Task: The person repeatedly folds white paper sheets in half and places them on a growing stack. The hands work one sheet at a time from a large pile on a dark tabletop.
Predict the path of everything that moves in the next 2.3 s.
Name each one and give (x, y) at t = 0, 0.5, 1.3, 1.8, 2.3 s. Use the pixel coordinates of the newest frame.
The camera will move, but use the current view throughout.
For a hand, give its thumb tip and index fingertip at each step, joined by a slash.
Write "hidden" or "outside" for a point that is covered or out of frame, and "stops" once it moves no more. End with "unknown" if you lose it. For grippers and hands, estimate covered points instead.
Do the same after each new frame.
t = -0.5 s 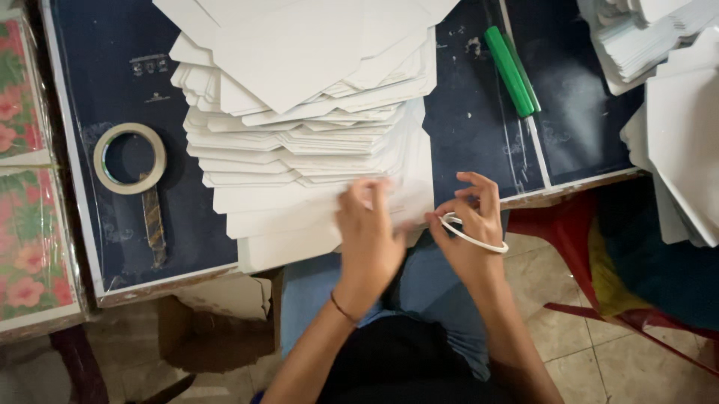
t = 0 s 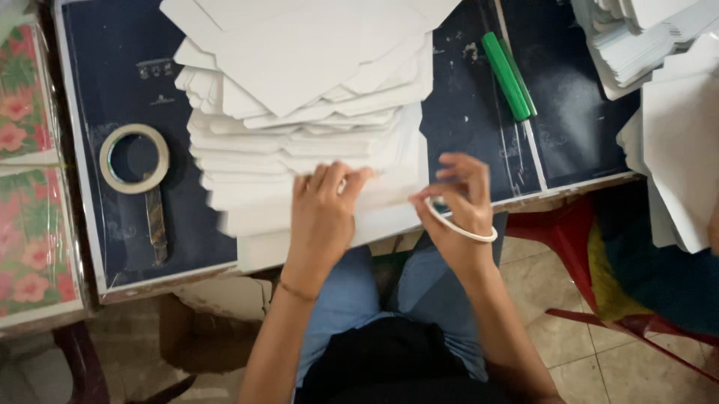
thin white tape roll: (461, 220) (455, 238) (406, 258) (475, 234) (485, 225)
white die-cut paper sheet: (326, 239) (326, 239) (322, 211) (326, 214) (320, 193)
left hand: (350, 192)/(369, 177) (401, 214)/(380, 168) (352, 245)/(314, 188) (375, 237)/(340, 173) (363, 177)/(364, 177)
right hand: (415, 193)/(423, 195) (412, 207)/(417, 212) (356, 242)/(359, 238) (428, 214)/(438, 215) (431, 185)/(442, 191)

